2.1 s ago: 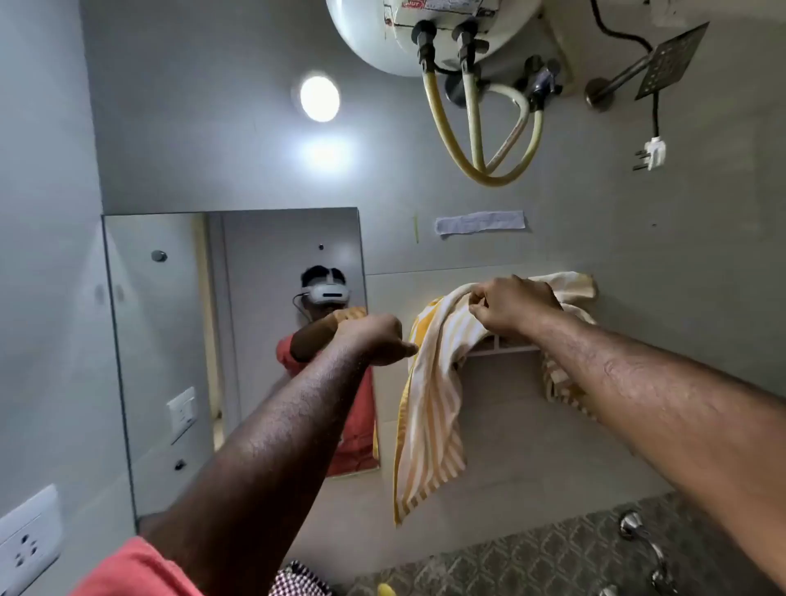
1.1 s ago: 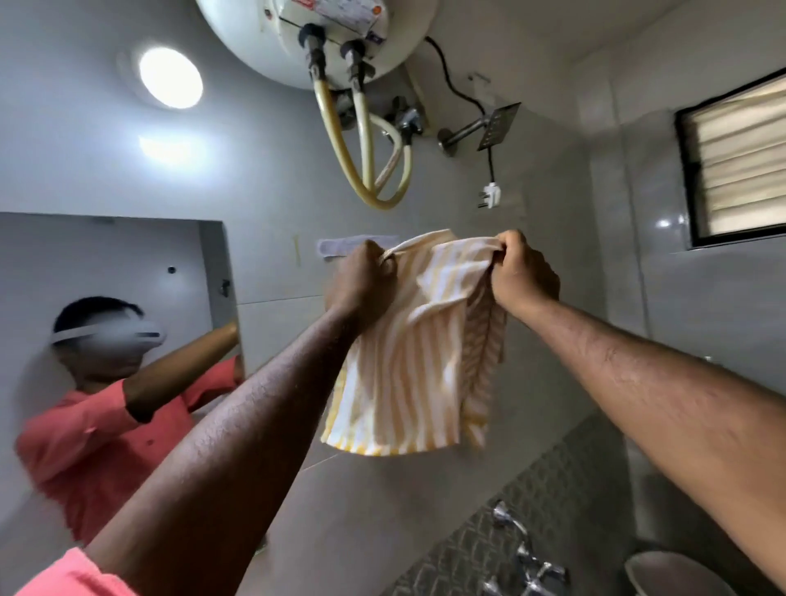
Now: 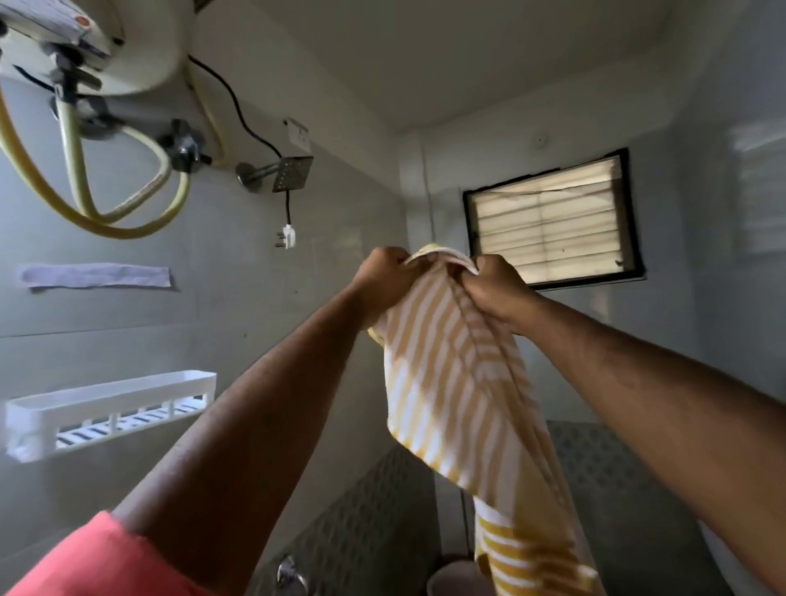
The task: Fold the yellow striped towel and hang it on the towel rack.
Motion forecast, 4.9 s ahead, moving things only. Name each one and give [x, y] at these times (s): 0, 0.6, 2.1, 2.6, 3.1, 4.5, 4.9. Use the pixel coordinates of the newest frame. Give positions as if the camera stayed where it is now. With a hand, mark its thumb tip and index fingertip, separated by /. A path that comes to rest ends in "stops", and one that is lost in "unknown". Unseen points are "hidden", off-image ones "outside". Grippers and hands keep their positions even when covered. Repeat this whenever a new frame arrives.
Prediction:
yellow and white striped towel: [467, 418] [444, 418] [439, 426] [487, 425] [455, 468] [469, 455] [469, 434]
left hand: [432, 255]/[414, 280] [391, 249]/[389, 261] [414, 380]/[412, 387] [437, 405]/[438, 408] [405, 298]/[405, 310] [412, 283]/[409, 292] [409, 335]/[425, 352]
right hand: [454, 267]/[461, 286] [451, 277]/[453, 271] [421, 250]/[411, 252] [441, 190]/[444, 204] [404, 321]/[417, 330] [411, 314]/[421, 317] [445, 236]/[453, 256]

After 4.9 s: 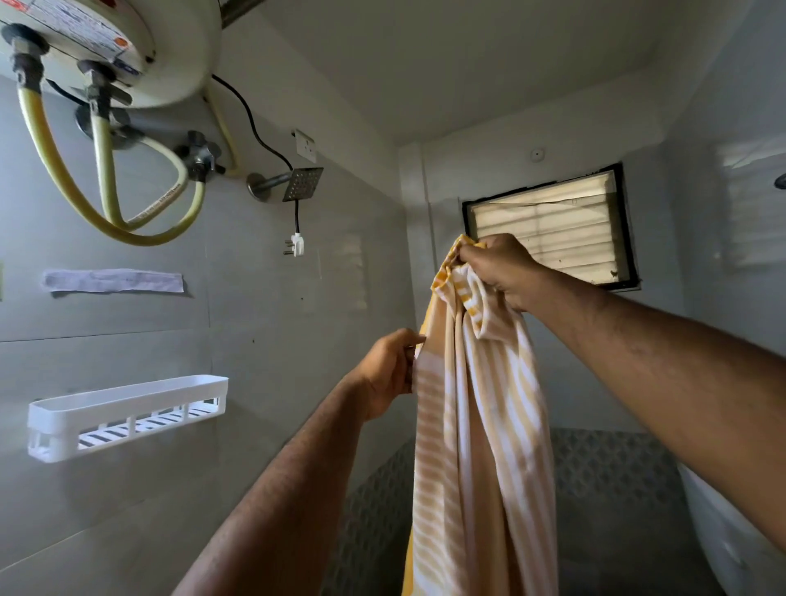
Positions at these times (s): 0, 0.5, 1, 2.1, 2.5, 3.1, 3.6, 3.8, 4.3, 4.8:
yellow and white striped towel: [481, 436] [481, 445] [443, 464] [467, 467] [476, 449] [478, 457] [470, 453] [472, 456] [509, 486] [438, 481]
left hand: [423, 340]/[438, 357] [406, 366]/[401, 383] [421, 301]/[420, 310] [428, 299]/[434, 321] [422, 346]/[413, 362] [422, 310]/[414, 328] [392, 337]/[378, 351] [378, 323]/[374, 343] [393, 329]/[399, 343] [412, 338]/[439, 331]
right hand: [458, 246]/[466, 266] [473, 256]/[473, 271] [419, 321]/[425, 321] [424, 320]/[436, 322] [476, 287]/[490, 288] [416, 317]/[431, 331] [456, 323]/[462, 327] [456, 316]/[469, 321] [470, 319]/[469, 320] [433, 314]/[416, 314]

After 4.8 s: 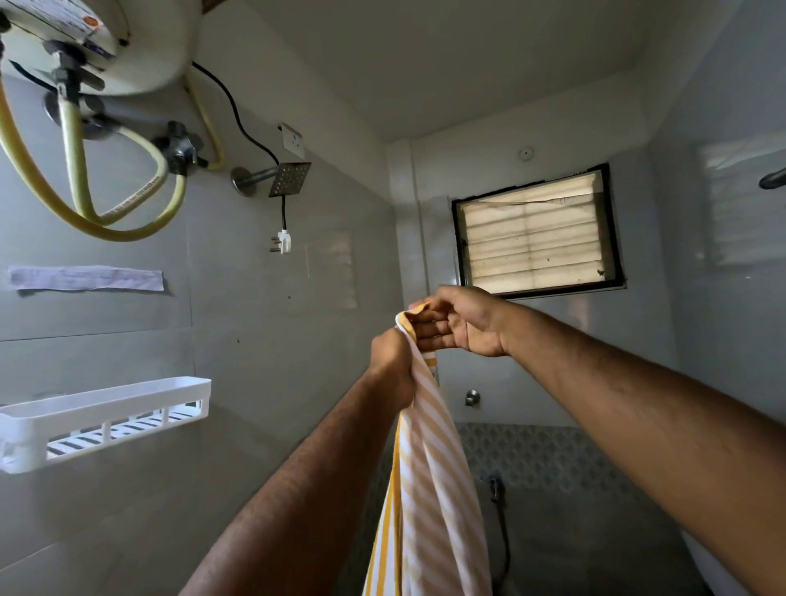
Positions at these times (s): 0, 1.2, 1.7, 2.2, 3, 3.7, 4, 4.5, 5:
yellow and white striped towel: [430, 485] [437, 482] [433, 484] [433, 486] [423, 500] [435, 486] [451, 496] [439, 486] [420, 484]
left hand: [403, 338]/[431, 331] [408, 340]/[421, 349] [418, 330]/[425, 343] [410, 325]/[418, 335] [380, 321]/[386, 331] [312, 346]/[310, 353] [309, 343]/[305, 348] [302, 320]/[309, 329] [287, 336]/[286, 352]
right hand: [425, 313]/[408, 313] [415, 333]/[421, 332] [418, 323]/[423, 333] [421, 353]/[429, 354] [448, 453]/[449, 463] [454, 349]/[453, 354] [445, 314]/[447, 316] [451, 319]/[459, 327] [453, 342]/[467, 361]

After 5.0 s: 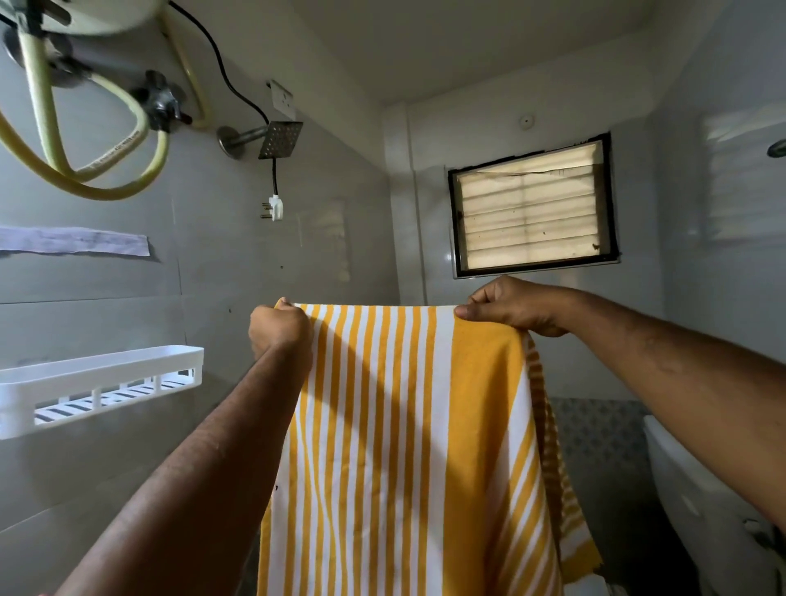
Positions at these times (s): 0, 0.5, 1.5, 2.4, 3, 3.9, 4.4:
yellow and white striped towel: [418, 449] [458, 475] [446, 465] [385, 468] [398, 457] [435, 462] [417, 465]
left hand: [281, 303]/[280, 320] [399, 276]/[398, 295] [377, 256]/[380, 275] [276, 268]/[281, 283] [296, 282]/[289, 303] [398, 289]/[385, 314] [350, 294]/[333, 316]
right hand: [453, 309]/[466, 328] [429, 312]/[443, 330] [477, 391]/[464, 379] [427, 360]/[429, 367] [444, 337]/[446, 350] [447, 384]/[450, 374] [461, 343]/[459, 319]

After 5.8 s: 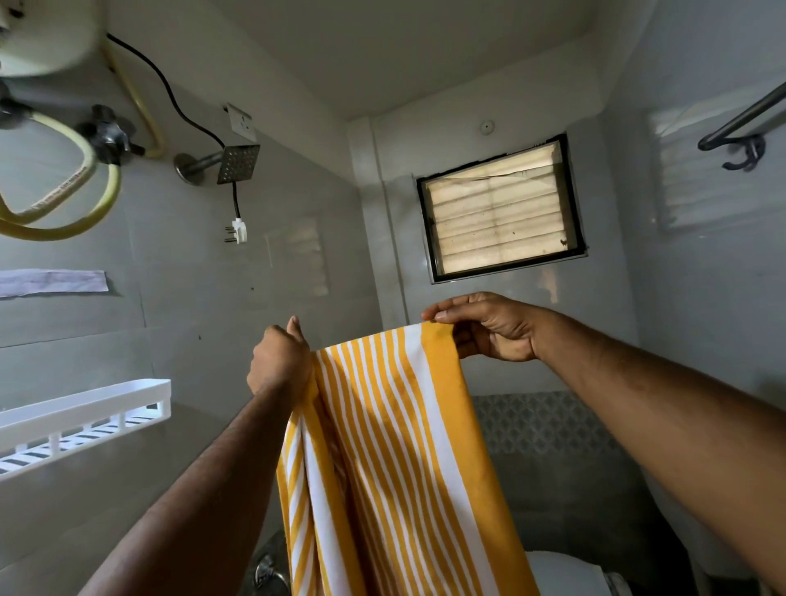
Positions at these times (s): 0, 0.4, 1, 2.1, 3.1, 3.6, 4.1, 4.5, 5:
yellow and white striped towel: [395, 467] [408, 495] [427, 478] [430, 468] [409, 467] [401, 463] [441, 436] [415, 478] [437, 490]
left hand: [291, 317]/[285, 344] [276, 319]/[272, 335] [377, 327]/[388, 340] [350, 307]/[357, 316] [246, 328]/[253, 332] [260, 328]/[267, 336] [278, 281]/[280, 287] [299, 309]/[297, 317] [345, 400]/[349, 405]
right hand: [437, 321]/[422, 322] [488, 344]/[485, 350] [385, 328]/[383, 327] [406, 362]/[417, 376] [448, 325]/[474, 324] [472, 311]/[480, 299] [479, 297]/[493, 282] [497, 372]/[485, 394] [496, 367]/[489, 382]

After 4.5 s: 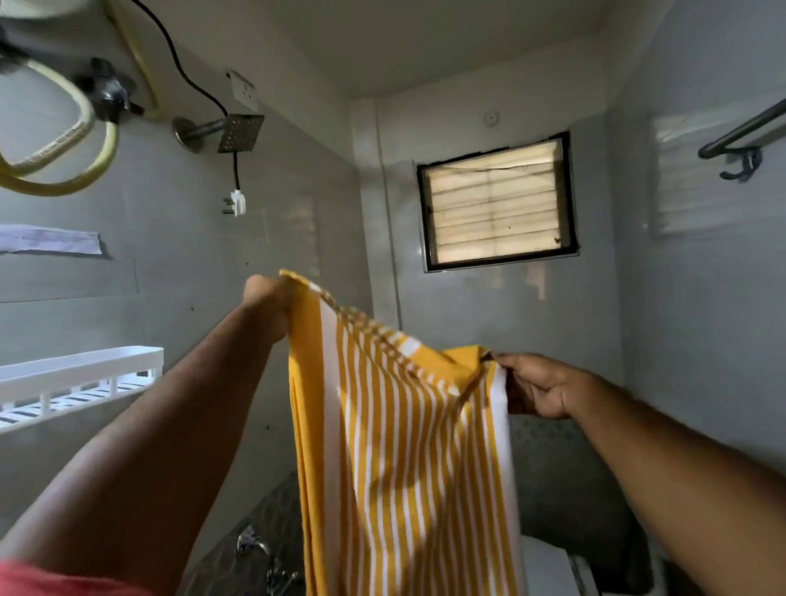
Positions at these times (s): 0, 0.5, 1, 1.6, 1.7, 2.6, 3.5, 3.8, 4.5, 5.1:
yellow and white striped towel: [405, 455] [426, 467] [424, 490] [406, 498] [401, 497] [390, 457] [422, 443] [424, 428] [408, 487] [389, 441]
left hand: [300, 285]/[298, 293] [341, 377]/[343, 382] [340, 366]/[325, 375] [326, 362]/[324, 365] [317, 359]/[322, 360] [303, 323]/[296, 333] [333, 337]/[336, 351] [327, 336]/[328, 356] [330, 421]/[334, 427] [306, 346]/[317, 338]
right hand: [490, 359]/[477, 379] [489, 354]/[481, 369] [512, 393]/[507, 400] [485, 381]/[491, 387] [482, 398]/[487, 393] [477, 336]/[490, 345] [472, 371]/[469, 383] [472, 338]/[463, 352] [459, 393]/[461, 406] [474, 400]/[456, 379]

